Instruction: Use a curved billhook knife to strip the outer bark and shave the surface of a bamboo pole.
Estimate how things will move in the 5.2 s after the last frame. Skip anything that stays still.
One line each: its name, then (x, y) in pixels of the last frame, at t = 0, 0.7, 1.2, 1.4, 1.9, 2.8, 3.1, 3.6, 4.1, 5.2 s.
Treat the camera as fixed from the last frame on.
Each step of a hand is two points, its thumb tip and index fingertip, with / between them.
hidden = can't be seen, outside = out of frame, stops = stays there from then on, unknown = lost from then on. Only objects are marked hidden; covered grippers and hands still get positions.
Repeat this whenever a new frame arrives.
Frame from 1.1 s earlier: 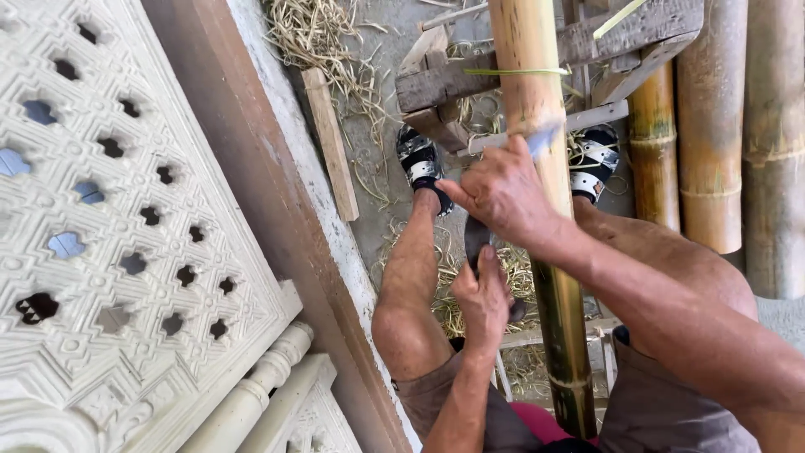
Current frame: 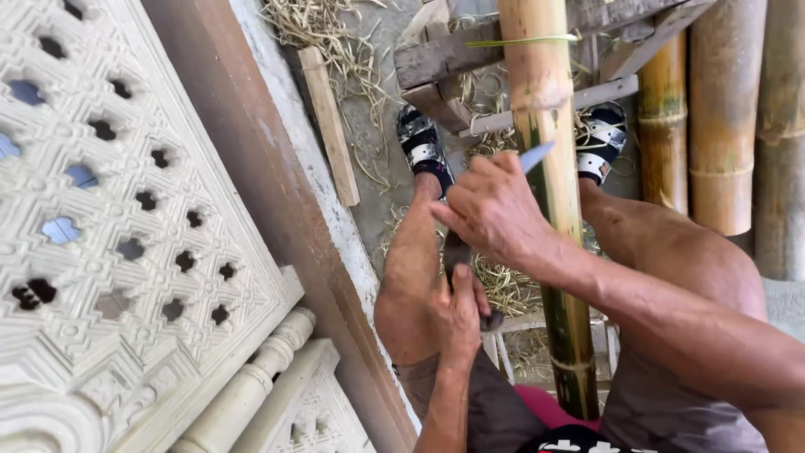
curved billhook knife: (457, 244) (450, 222) (433, 183) (434, 181) (429, 189) (429, 178) (423, 169) (428, 176) (430, 191) (428, 177)
left hand: (462, 268)/(477, 290) (446, 253)/(456, 275) (427, 214)/(435, 217) (429, 210)/(429, 225) (420, 219)/(425, 239) (419, 210)/(420, 229) (418, 200)/(403, 218) (416, 208)/(418, 230) (415, 218)/(418, 243) (420, 210)/(423, 227)
right hand: (433, 214)/(470, 218) (438, 192)/(475, 192) (426, 170)/(467, 154) (428, 165)/(466, 150) (425, 175)/(460, 156) (429, 165)/(464, 148) (429, 151)/(460, 135) (427, 159)/(462, 145) (429, 170)/(466, 164) (423, 164)/(458, 146)

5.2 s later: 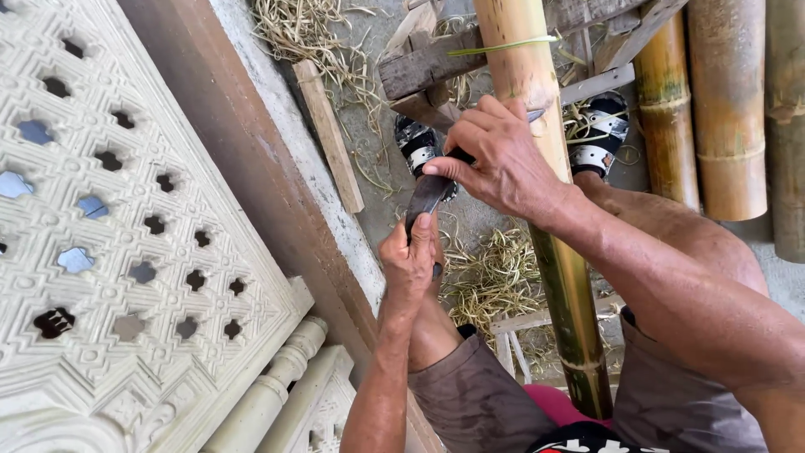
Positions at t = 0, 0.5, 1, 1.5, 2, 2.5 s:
curved billhook knife: (431, 189) (433, 209) (445, 216) (446, 192) (444, 198) (352, 202)
left hand: (425, 220)/(430, 237) (429, 240)/(430, 220) (439, 240)/(435, 228) (446, 220)/(433, 182) (439, 224)/(441, 217) (396, 257)/(413, 241)
right hand: (426, 177)/(460, 158) (430, 194)/(470, 181) (438, 195)/(477, 187) (439, 179)/(476, 163) (437, 182)/(468, 167) (556, 155)/(589, 144)

